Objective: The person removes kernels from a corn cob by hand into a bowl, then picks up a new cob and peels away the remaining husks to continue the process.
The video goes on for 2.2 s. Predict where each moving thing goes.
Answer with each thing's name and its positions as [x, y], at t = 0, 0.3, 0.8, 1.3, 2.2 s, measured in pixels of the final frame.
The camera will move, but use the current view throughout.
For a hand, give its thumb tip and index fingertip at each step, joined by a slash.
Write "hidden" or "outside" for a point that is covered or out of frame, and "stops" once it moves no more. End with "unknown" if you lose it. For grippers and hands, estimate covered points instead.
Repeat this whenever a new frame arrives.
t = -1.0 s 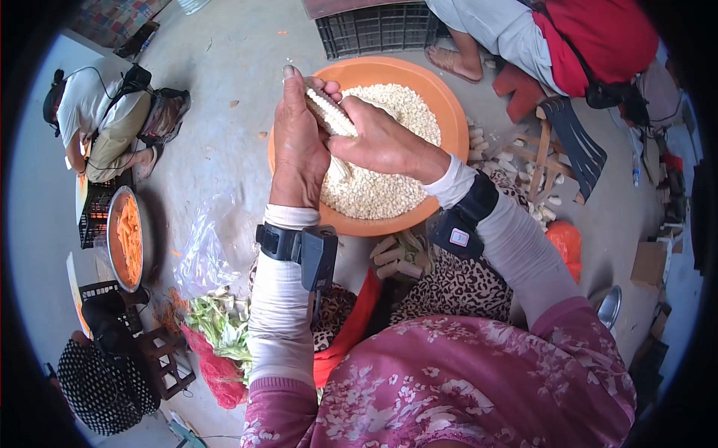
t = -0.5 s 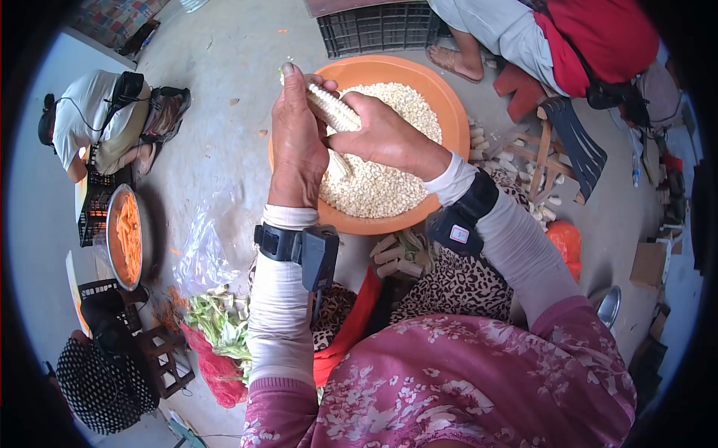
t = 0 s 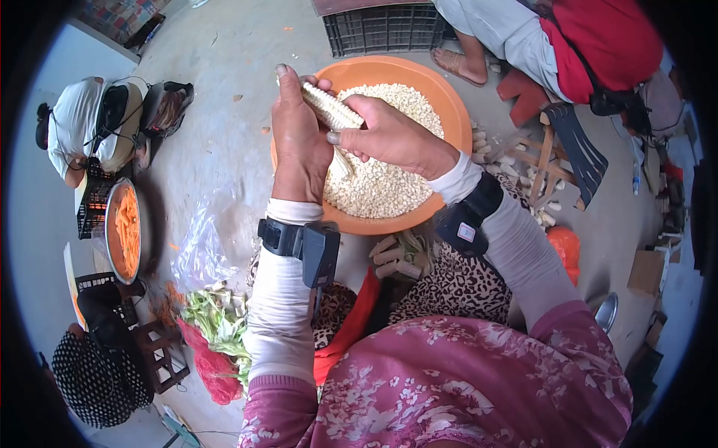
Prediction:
white corn cob: [331, 108] [336, 104] [330, 83] [328, 90] [316, 93]
left hand: [278, 70]/[314, 80] [283, 67]/[317, 79] [273, 71]/[306, 76] [271, 74]/[306, 81] [261, 72]/[294, 76]
right hand: [333, 139]/[328, 129] [338, 135]/[335, 118] [359, 100]/[347, 90] [361, 76]/[346, 95] [353, 93]/[332, 102]

